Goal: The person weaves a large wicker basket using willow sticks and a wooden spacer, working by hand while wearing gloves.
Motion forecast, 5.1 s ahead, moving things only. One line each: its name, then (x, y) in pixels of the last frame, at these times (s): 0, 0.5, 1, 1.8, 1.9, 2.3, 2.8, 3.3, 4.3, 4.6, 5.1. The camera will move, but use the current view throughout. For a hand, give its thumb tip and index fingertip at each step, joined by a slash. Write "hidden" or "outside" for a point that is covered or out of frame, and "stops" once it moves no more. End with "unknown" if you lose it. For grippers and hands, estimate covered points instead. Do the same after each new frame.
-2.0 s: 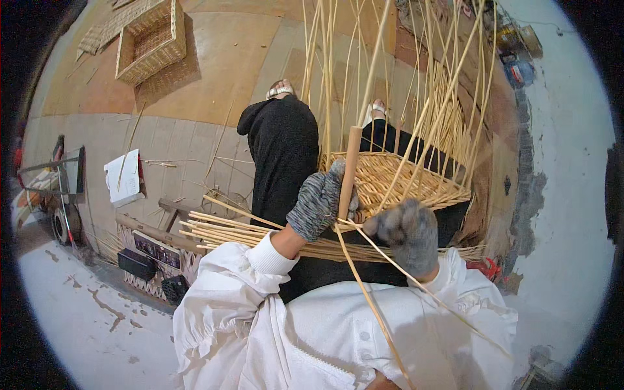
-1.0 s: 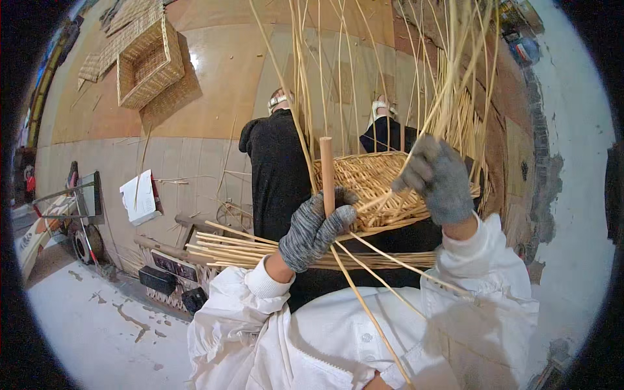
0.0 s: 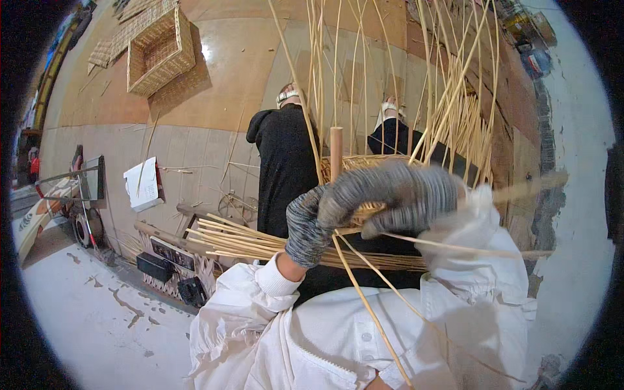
unfinished wicker basket with upright stakes: (390, 166) (408, 195) (390, 192) (396, 187) (398, 188) (401, 190) (397, 188) (396, 199) (388, 193) (391, 198) (394, 183)
left hand: (339, 199)/(340, 187) (338, 197)/(343, 191) (344, 223)/(339, 203) (352, 204)/(351, 203) (355, 203)/(353, 200) (360, 197)/(356, 207) (352, 228)/(343, 218) (359, 220)/(336, 219) (350, 217)/(331, 216) (336, 238)/(323, 232) (279, 178)/(302, 176)
right hand: (363, 243)/(332, 225) (392, 272)/(383, 263) (387, 178)/(384, 163) (361, 204)/(386, 202) (366, 209)/(384, 203) (419, 241)/(420, 233) (408, 210)/(409, 194) (398, 144)/(414, 99) (393, 203)/(399, 192) (382, 239)/(386, 222) (355, 248)/(372, 215)

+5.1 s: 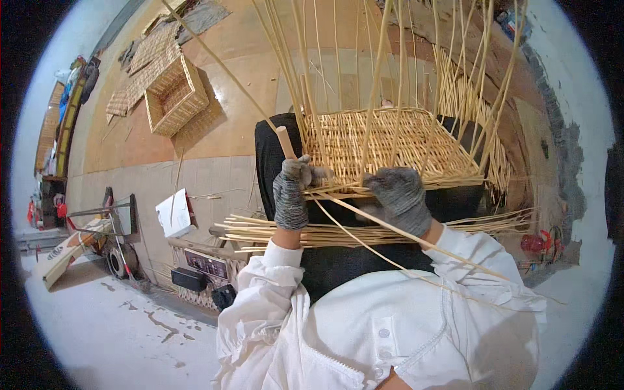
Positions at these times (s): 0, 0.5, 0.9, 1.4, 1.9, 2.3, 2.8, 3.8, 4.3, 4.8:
left hand: (285, 162)/(306, 160) (283, 156)/(296, 154) (341, 190)/(345, 153) (367, 166)/(361, 148) (357, 153)/(349, 151) (355, 160)/(344, 156) (380, 176)/(368, 145) (381, 180)/(384, 147) (327, 222)/(323, 215) (355, 239)/(364, 222)
right hand: (362, 215)/(372, 182) (371, 203)/(377, 177) (371, 201)/(383, 181) (420, 153)/(426, 151) (370, 61)/(371, 30) (484, 134)/(473, 124) (478, 189)/(473, 179) (434, 160)/(432, 153) (422, 227)/(423, 225) (469, 217)/(449, 219)

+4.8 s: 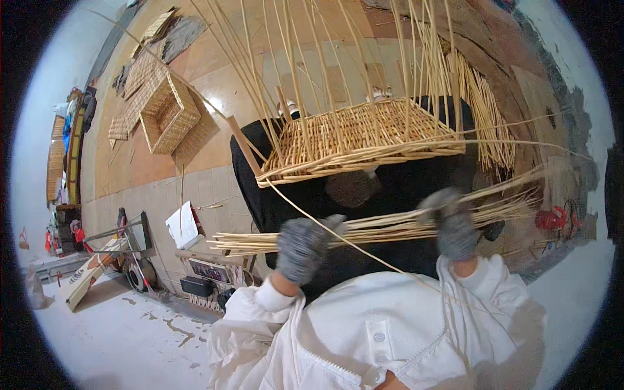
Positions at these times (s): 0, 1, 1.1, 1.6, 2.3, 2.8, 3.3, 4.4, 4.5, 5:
unfinished wicker basket with upright stakes: (361, 138) (361, 138) (361, 138) (361, 138) (361, 138) (341, 142) (347, 136) (357, 133) (362, 132) (368, 131)
single long willow stick: (449, 203) (425, 182) (422, 187) (389, 221) (428, 181) (391, 75) (350, 43) (477, 151) (481, 156) hidden
left hand: (333, 238)/(339, 220) (346, 212)/(362, 194) (344, 217)/(360, 200) (343, 224)/(353, 206) (353, 221)/(356, 202) (380, 178)/(368, 133) (376, 172)/(364, 142) (397, 166)/(388, 135) (402, 166)/(392, 136) (415, 155)/(406, 135)
right hand: (449, 209)/(429, 212) (437, 192)/(423, 184) (433, 194)/(421, 188) (389, 231)/(382, 220) (377, 175)/(370, 167) (391, 86)/(394, 80) (381, 110)/(371, 70) (462, 155)/(455, 148) (450, 165)/(439, 169) (480, 146)/(477, 141)

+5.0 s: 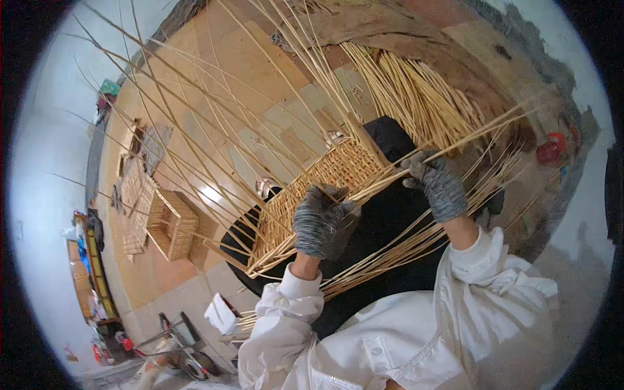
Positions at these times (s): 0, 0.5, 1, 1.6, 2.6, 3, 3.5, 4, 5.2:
unfinished wicker basket with upright stakes: (317, 195) (301, 208) (295, 213) (310, 206) (307, 206) (305, 205) (308, 205) (308, 209) (287, 181)
left hand: (352, 207)/(337, 193) (351, 205)/(337, 200) (341, 191)/(326, 191) (353, 166)/(348, 175) (398, 179)/(364, 157) (395, 184)/(370, 166) (348, 220)/(337, 198) (225, 291)/(216, 274) (198, 235)/(209, 242)
right hand: (411, 163)/(408, 158) (402, 174)/(401, 163) (367, 176)/(369, 124) (356, 117)/(354, 112) (335, 117)/(323, 104) (357, 136)/(352, 94) (389, 200)/(369, 164) (394, 195)/(380, 166) (377, 132)/(370, 100)

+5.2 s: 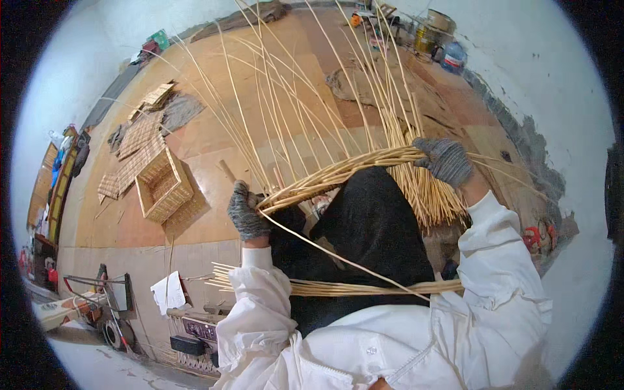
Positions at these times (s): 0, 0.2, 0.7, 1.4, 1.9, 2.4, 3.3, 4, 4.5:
unfinished wicker basket with upright stakes: (341, 174) (322, 160) (310, 174) (338, 189) (332, 218) (312, 222) (343, 212) (337, 216) (338, 215)
left hand: (239, 184)/(246, 194) (208, 173)/(218, 178) (354, 187)/(358, 168) (283, 228)/(301, 232) (281, 236)/(295, 233) (282, 240)/(293, 238) (302, 249)/(299, 237) (290, 266)/(300, 243) (312, 259)/(302, 237)
right hand: (416, 163)/(418, 142) (409, 148)/(410, 122) (374, 189)/(377, 161) (385, 218)/(391, 194) (358, 231)/(362, 206) (340, 222)/(337, 206) (264, 236)/(252, 213) (332, 253)/(330, 241) (355, 239)/(358, 225)

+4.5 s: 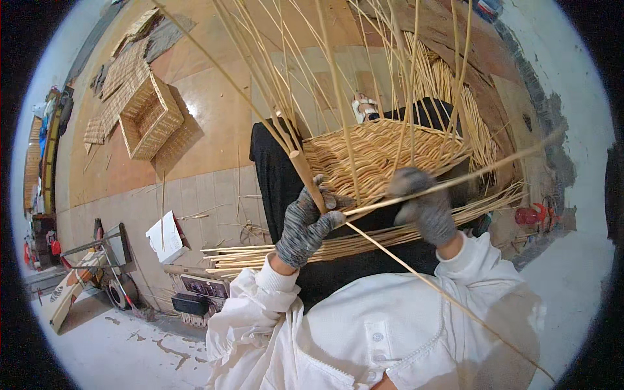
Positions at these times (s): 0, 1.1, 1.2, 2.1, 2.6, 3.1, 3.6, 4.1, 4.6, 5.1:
unfinished wicker basket with upright stakes: (378, 161) (357, 180) (363, 173) (362, 172) (350, 172) (373, 164) (369, 162) (380, 160) (398, 157) (377, 158)
left hand: (341, 218)/(328, 185) (335, 201)/(312, 201) (338, 198)/(313, 198) (337, 195)/(312, 193) (330, 197)/(308, 192) (279, 187)/(289, 166) (336, 219)/(307, 180) (362, 194)/(347, 170) (341, 181)/(334, 169) (354, 199)/(360, 174)
right hand: (398, 195)/(402, 176) (412, 180)/(399, 110) (390, 177)/(406, 117) (377, 180)/(369, 164) (367, 190)/(377, 171) (369, 206)/(368, 185) (385, 214)/(384, 187) (423, 157)/(417, 157) (382, 185)/(380, 141) (381, 195)/(382, 174)

